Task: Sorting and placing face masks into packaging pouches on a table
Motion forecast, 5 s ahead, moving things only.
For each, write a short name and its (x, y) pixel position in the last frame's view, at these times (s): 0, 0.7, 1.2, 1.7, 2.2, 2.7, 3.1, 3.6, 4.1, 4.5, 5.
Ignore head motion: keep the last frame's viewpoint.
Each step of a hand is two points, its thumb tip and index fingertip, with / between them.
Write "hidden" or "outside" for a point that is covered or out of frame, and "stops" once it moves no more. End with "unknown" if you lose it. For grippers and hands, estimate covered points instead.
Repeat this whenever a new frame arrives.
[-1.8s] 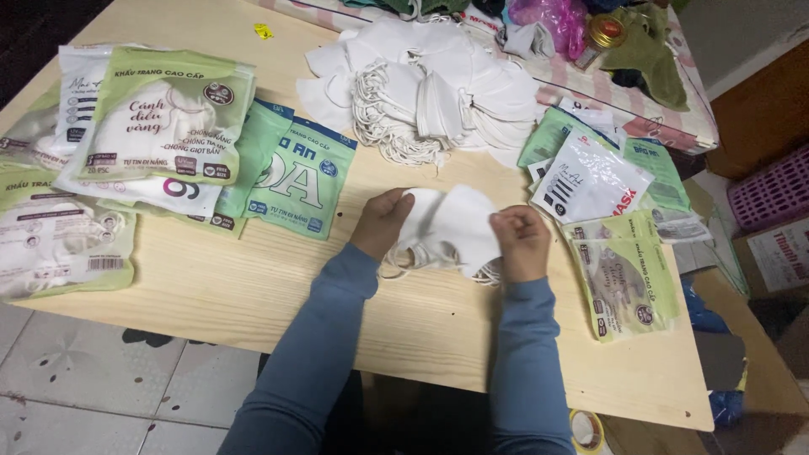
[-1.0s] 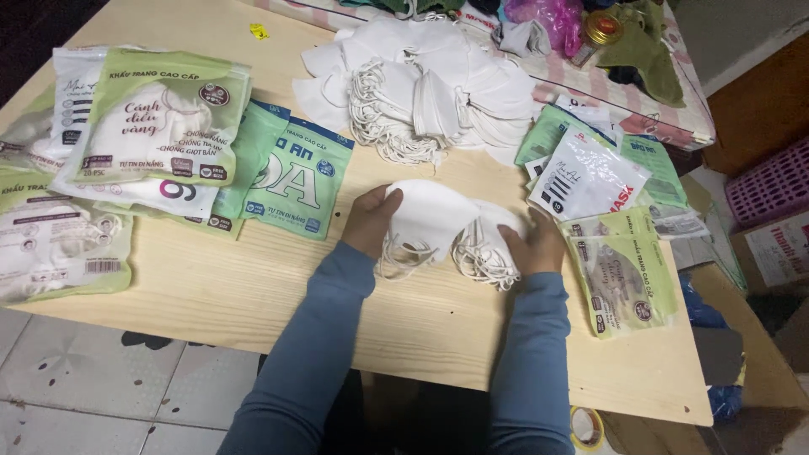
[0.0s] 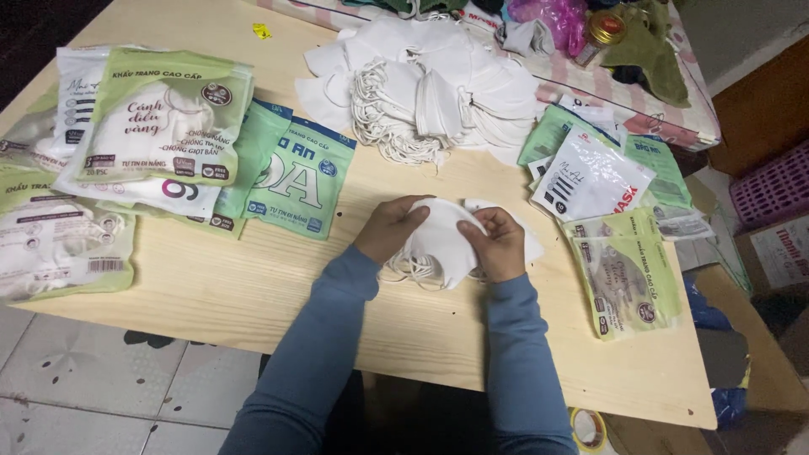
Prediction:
stack of white face masks: (436, 240) (426, 219) (425, 220) (428, 225) (434, 237) (428, 230) (426, 232) (426, 230) (423, 238) (435, 247) (431, 239)
white face mask: hidden hidden hidden (492, 230) (447, 237) hidden hidden hidden hidden hidden hidden
white face mask: hidden hidden hidden hidden hidden hidden (490, 232) (504, 227) (458, 243) (445, 245) hidden
left hand: (424, 208)/(434, 200) (398, 192)/(395, 161) (408, 208)/(422, 196) (411, 209)/(422, 200) (431, 212)/(430, 209) (413, 203)/(415, 206) (409, 203)/(409, 210) (412, 201)/(411, 208) (417, 209)/(421, 213) (429, 211)/(435, 225) (417, 209)/(421, 218)
right hand: (459, 222)/(472, 217) (496, 228)/(523, 212) (506, 227)/(520, 215) (508, 229)/(521, 225) (464, 220)/(477, 214) (495, 230)/(518, 215) (498, 232)/(516, 220) (527, 211)/(544, 211) (482, 227)/(492, 217) (464, 226)/(473, 219) (523, 216)/(525, 217)

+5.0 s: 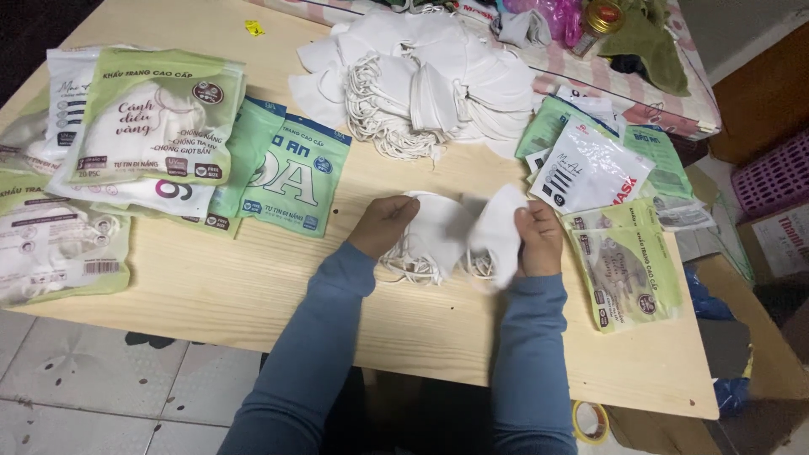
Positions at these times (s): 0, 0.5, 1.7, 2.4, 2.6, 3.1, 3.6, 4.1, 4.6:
stack of white face masks: (430, 234) (434, 243) (420, 226) (412, 222) (401, 217) (417, 218) (440, 244) (426, 215) (424, 219)
white face mask: (497, 231) (442, 240) hidden hidden hidden hidden hidden hidden hidden
white face mask: hidden hidden hidden hidden hidden (486, 228) (453, 248) hidden hidden
left hand: (415, 204)/(420, 214) (433, 215)/(431, 213) (408, 213)/(418, 202) (392, 199)/(384, 201) (383, 197)/(377, 200) (396, 195)/(401, 190) (425, 213)/(438, 212) (395, 186)/(403, 178) (400, 191)/(407, 184)
right hand: (522, 209)/(524, 211) (454, 219)/(461, 216) (524, 206)/(532, 204) (515, 202)/(518, 206) (553, 198)/(540, 211) (505, 218)/(510, 215) (458, 232)/(464, 229) (503, 212)/(518, 204) (494, 221)/(518, 210)

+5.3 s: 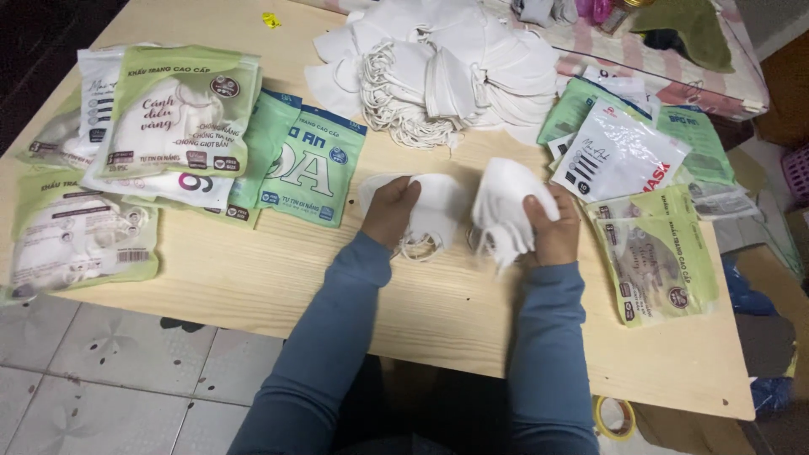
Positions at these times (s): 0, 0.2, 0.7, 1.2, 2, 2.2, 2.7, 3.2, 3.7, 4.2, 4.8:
stack of white face masks: (430, 212) (432, 219) (452, 221) (444, 217) (445, 201) (448, 203) (448, 209) (458, 225) (447, 201) (449, 206) (441, 216)
white face mask: (508, 205) (473, 213) (462, 215) hidden hidden hidden hidden hidden hidden hidden hidden
white face mask: hidden hidden hidden hidden hidden hidden (559, 188) (463, 222) hidden hidden hidden
left hand: (413, 187)/(418, 184) (425, 186)/(427, 182) (438, 185)/(445, 186) (423, 183)/(427, 179) (419, 176)/(425, 168) (422, 178)/(428, 171) (429, 183)/(432, 171) (443, 196)/(451, 183) (419, 175)/(423, 164) (421, 180)/(426, 168) (428, 190)/(436, 176)
right hand: (521, 195)/(540, 190) (498, 198)/(503, 194) (496, 194)/(491, 198) (538, 192)/(538, 193) (515, 209)/(543, 190) (513, 216)/(544, 196) (575, 193)/(582, 195) (481, 213)/(489, 210) (516, 213)/(547, 194) (512, 215)/(547, 190) (517, 198)/(533, 188)

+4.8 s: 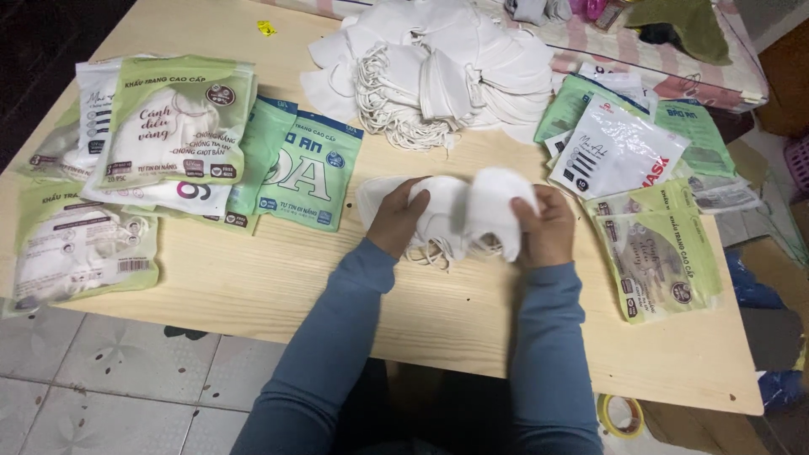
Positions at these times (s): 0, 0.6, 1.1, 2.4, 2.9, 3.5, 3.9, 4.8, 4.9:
stack of white face masks: (437, 217) (451, 226) (446, 207) (450, 223) (447, 204) (462, 207) (453, 213) (466, 232) (468, 232)
white face mask: (496, 210) (455, 223) hidden hidden hidden hidden hidden hidden hidden
left hand: (423, 191)/(431, 177) (434, 197)/(439, 182) (414, 182)/(417, 171) (431, 194)/(436, 179) (415, 178)/(423, 170) (420, 194)/(418, 169) (428, 190)/(435, 174) (448, 209)/(460, 191) (451, 215)/(463, 195)
right hand: (512, 197)/(528, 186) (468, 209)/(481, 196) (510, 213)/(543, 187) (471, 209)/(481, 206) (504, 213)/(539, 189) (524, 208)/(539, 191) (576, 186)/(587, 193) (525, 194)/(538, 188) (507, 209)/(539, 185)

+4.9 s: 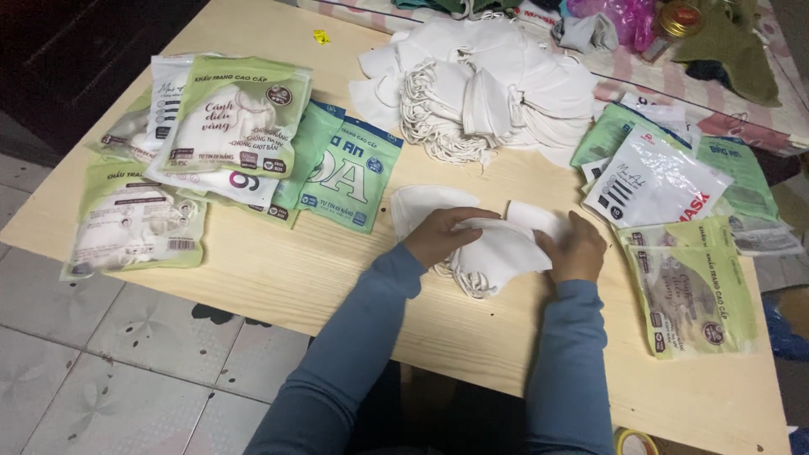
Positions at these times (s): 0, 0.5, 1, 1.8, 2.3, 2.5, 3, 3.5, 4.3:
stack of white face masks: (498, 250) (481, 223) (480, 235) (421, 173) (455, 192) (470, 216) (467, 233) (482, 217) (473, 231)
white face mask: hidden (556, 219) (491, 234) hidden hidden hidden hidden hidden hidden
left hand: (483, 231)/(496, 213) (457, 198)/(454, 175) (467, 206)/(468, 187) (392, 163)/(405, 150) (426, 174)/(436, 162) (444, 190)/(445, 177) (450, 205)/(445, 184) (452, 184)/(462, 176) (466, 207)/(461, 197)
right hand: (537, 231)/(572, 210) (591, 215)/(595, 213) (520, 217)/(525, 214) (417, 235)/(430, 204) (532, 274)/(539, 233) (539, 249)/(544, 211) (487, 263)/(495, 205) (468, 254)/(489, 220) (517, 241)/(504, 203)

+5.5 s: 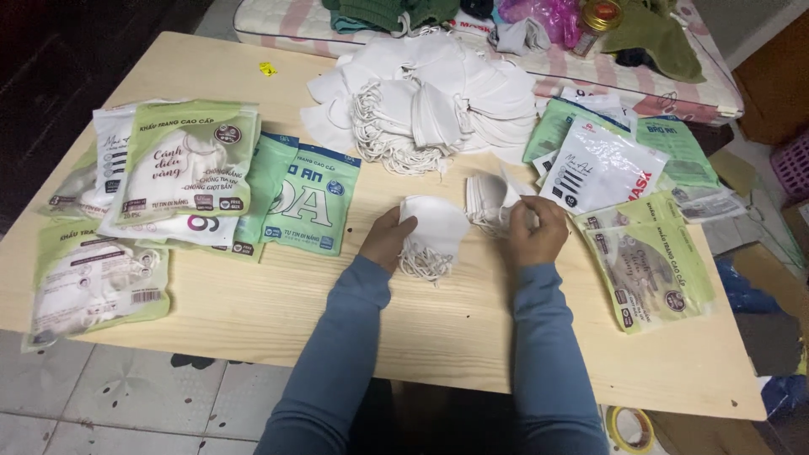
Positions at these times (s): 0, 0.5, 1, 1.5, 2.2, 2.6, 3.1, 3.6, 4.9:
stack of white face masks: (431, 233) (426, 229) (419, 232) (427, 223) (428, 235) (432, 242) (421, 234) (408, 251) (410, 252)
left hand: (416, 217)/(415, 205) (416, 199)/(418, 199) (406, 212)/(390, 193) (386, 188)/(407, 192) (424, 217)/(423, 209) (426, 238)/(428, 213) (389, 190)/(392, 183) (385, 192)/(412, 220) (394, 198)/(415, 218)
right hand: (523, 204)/(520, 201) (432, 240)/(431, 233) (452, 241)/(444, 201) (419, 255)/(433, 219) (448, 238)/(442, 211) (444, 238)/(482, 189) (427, 241)/(439, 227) (425, 257)/(423, 243) (438, 244)/(438, 219)

